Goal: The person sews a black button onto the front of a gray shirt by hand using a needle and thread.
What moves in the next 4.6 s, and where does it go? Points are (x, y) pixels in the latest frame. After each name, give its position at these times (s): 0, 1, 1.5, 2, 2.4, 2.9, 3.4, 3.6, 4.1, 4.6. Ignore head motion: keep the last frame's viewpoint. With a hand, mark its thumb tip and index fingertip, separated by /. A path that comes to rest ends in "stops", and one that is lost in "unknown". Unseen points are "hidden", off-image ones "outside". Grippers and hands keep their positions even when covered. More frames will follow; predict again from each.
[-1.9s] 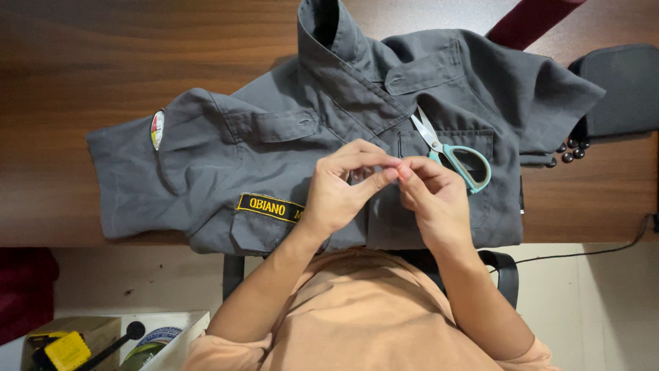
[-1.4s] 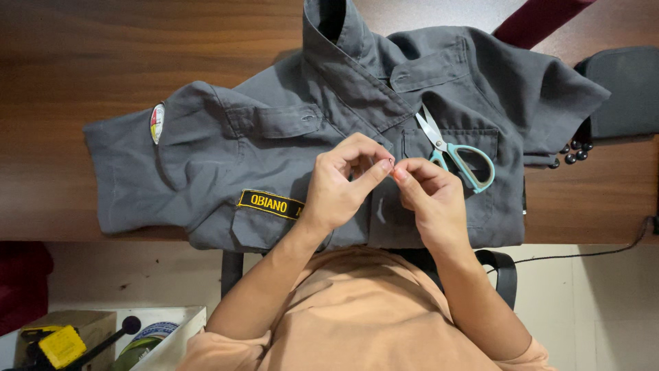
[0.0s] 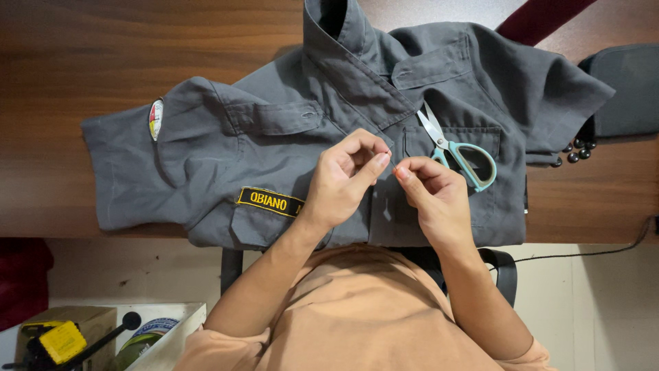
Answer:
sewing needle with thread: (394, 164) (396, 163) (394, 164) (394, 162) (392, 163) (394, 163) (390, 166) (391, 166) (406, 172) (445, 186)
left hand: (387, 158)/(386, 157) (390, 164)/(389, 161) (389, 160)/(388, 158) (387, 159)/(387, 158) (386, 158)/(385, 157) (388, 158)/(392, 152) (383, 154)/(384, 153) (383, 153)/(383, 152) (336, 129)/(342, 129) (323, 117)/(327, 115)
right hand: (401, 171)/(395, 172) (400, 170)/(394, 173) (399, 170)/(393, 171) (397, 171)/(393, 170) (396, 172)/(391, 171) (397, 171)/(393, 170) (393, 175)/(389, 175) (394, 175)/(390, 175) (410, 176)/(409, 176) (446, 188)/(453, 183)

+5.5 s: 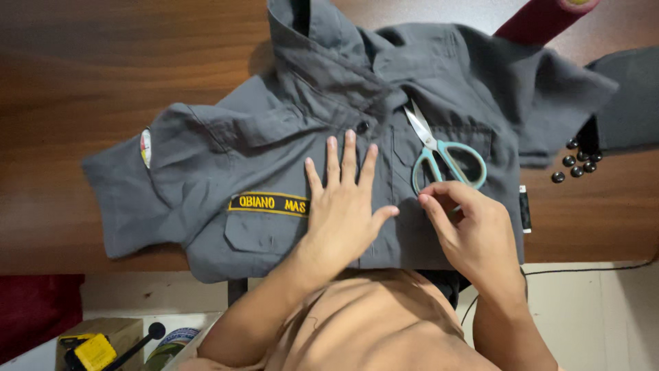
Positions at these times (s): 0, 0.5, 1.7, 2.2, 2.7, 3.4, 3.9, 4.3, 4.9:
sewing needle with thread: (419, 195) (432, 202) (594, 203) hidden hidden (574, 212) (544, 203) (462, 198) (441, 183)
black button: (558, 177) (558, 177) (558, 177) (558, 177) (555, 191) (534, 213) (497, 211) (435, 211) (360, 205)
left hand: (396, 211)/(371, 145) (400, 214)/(375, 156) (547, 224)/(552, 217) (585, 212)/(593, 199) (571, 219)/(579, 213) (557, 213)/(558, 212) (503, 213)/(508, 212) (439, 219)/(433, 216) (355, 208)/(349, 206)
right hand: (422, 198)/(428, 191) (433, 209)/(439, 195) (595, 211)/(604, 198) (599, 200)/(617, 179) (587, 195)/(601, 189) (583, 211)/(581, 211) (548, 211)/(549, 196) (444, 217)/(446, 212) (442, 189)/(444, 173)

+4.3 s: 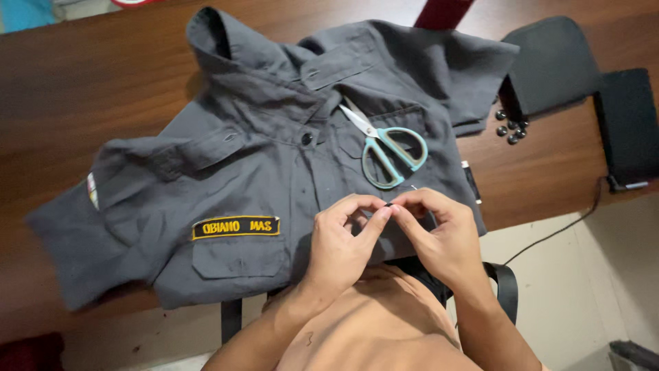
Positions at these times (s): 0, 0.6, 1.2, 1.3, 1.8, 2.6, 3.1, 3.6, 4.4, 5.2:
gray shirt: (285, 154) (285, 154) (285, 154) (285, 154) (285, 154) (285, 154) (285, 154) (285, 154) (306, 154) (302, 156)
sewing needle with thread: (409, 189) (386, 176) (368, 184) (360, 189) (362, 168) (390, 169) (330, 205) (327, 204) (367, 181) (333, 186)
black button: (388, 205) (311, 207) (303, 199) (304, 199) (297, 198) (284, 196) (284, 196) (284, 196) (284, 196) (297, 177)
left hand: (387, 211)/(382, 209) (305, 210)/(300, 209) (302, 200)/(298, 197) (303, 202)/(299, 197) (308, 206)/(310, 190) (304, 209)/(303, 208) (312, 236)/(309, 222) (315, 244)/(319, 233) (316, 178)/(329, 171) (315, 178)/(320, 172)
right hand: (394, 210)/(397, 204) (389, 182)/(387, 166) (370, 185)/(379, 184) (363, 190)/(368, 190) (366, 170)/(364, 171) (392, 173)/(398, 165) (344, 209)/(338, 207) (336, 205)/(332, 207) (368, 184)/(369, 188) (327, 198)/(336, 196)

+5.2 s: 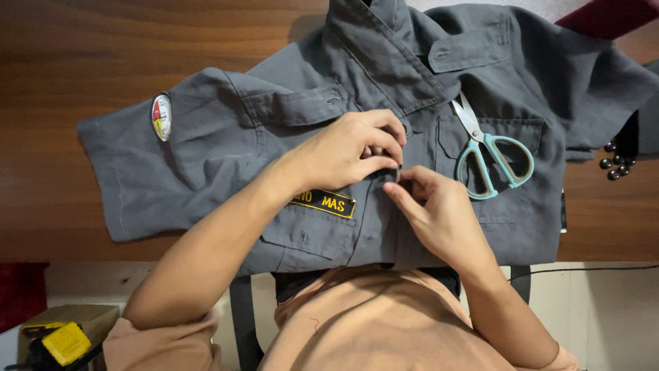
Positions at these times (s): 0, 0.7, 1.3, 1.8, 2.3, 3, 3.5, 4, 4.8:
black button: (397, 167) (390, 175) (394, 176) (396, 184) (399, 180) (398, 183) (397, 182) hidden hidden
left hand: (389, 164)/(397, 159) (381, 177)/(389, 166) (384, 178)/(388, 170) (375, 150)/(402, 143) (391, 164)/(409, 163) (393, 177)/(394, 173) (396, 170)/(389, 170) (391, 188)/(385, 175) (391, 184)/(397, 175)

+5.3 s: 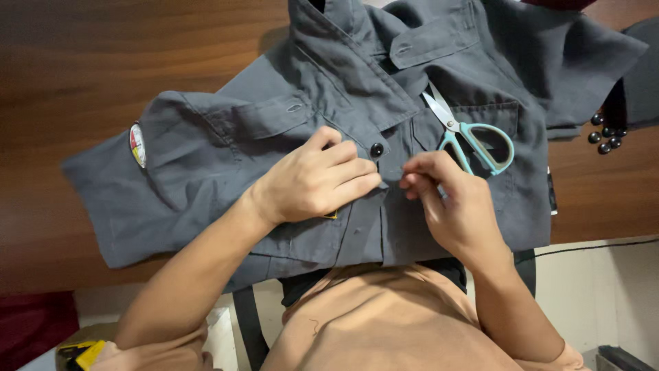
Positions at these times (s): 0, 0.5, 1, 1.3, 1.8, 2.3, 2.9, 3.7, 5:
left hand: (360, 193)/(374, 177) (361, 190)/(373, 177) (365, 190)/(374, 179) (362, 193)/(373, 179) (361, 195)/(372, 181) (362, 196)/(373, 183) (365, 194)/(374, 188) (356, 186)/(374, 172) (360, 176)/(363, 168)
right hand: (412, 174)/(408, 167) (409, 167)/(412, 167) (408, 167)/(407, 167) (404, 167)/(404, 166) (404, 166)/(404, 165) (414, 167)/(403, 165) (405, 171)/(400, 169) (397, 165)/(399, 165) (376, 191)/(376, 187)

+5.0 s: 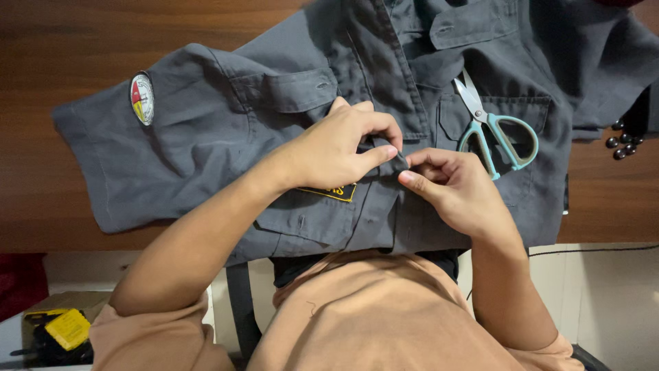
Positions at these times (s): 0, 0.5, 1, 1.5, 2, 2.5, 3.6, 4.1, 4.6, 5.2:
left hand: (392, 159)/(395, 151) (390, 166)/(393, 153) (393, 164)/(397, 151) (396, 169)/(401, 156) (389, 173)/(396, 162) (389, 172)/(395, 161) (389, 173)/(393, 160) (385, 168)/(395, 156) stops
right hand: (401, 177)/(399, 173) (402, 167)/(403, 163) (401, 163)/(402, 158) (411, 169)/(413, 154) (432, 154)/(428, 149) (423, 158)/(418, 156) (411, 165)/(413, 155) (394, 185)/(403, 165) (399, 167)/(404, 160) (416, 165)/(420, 168)

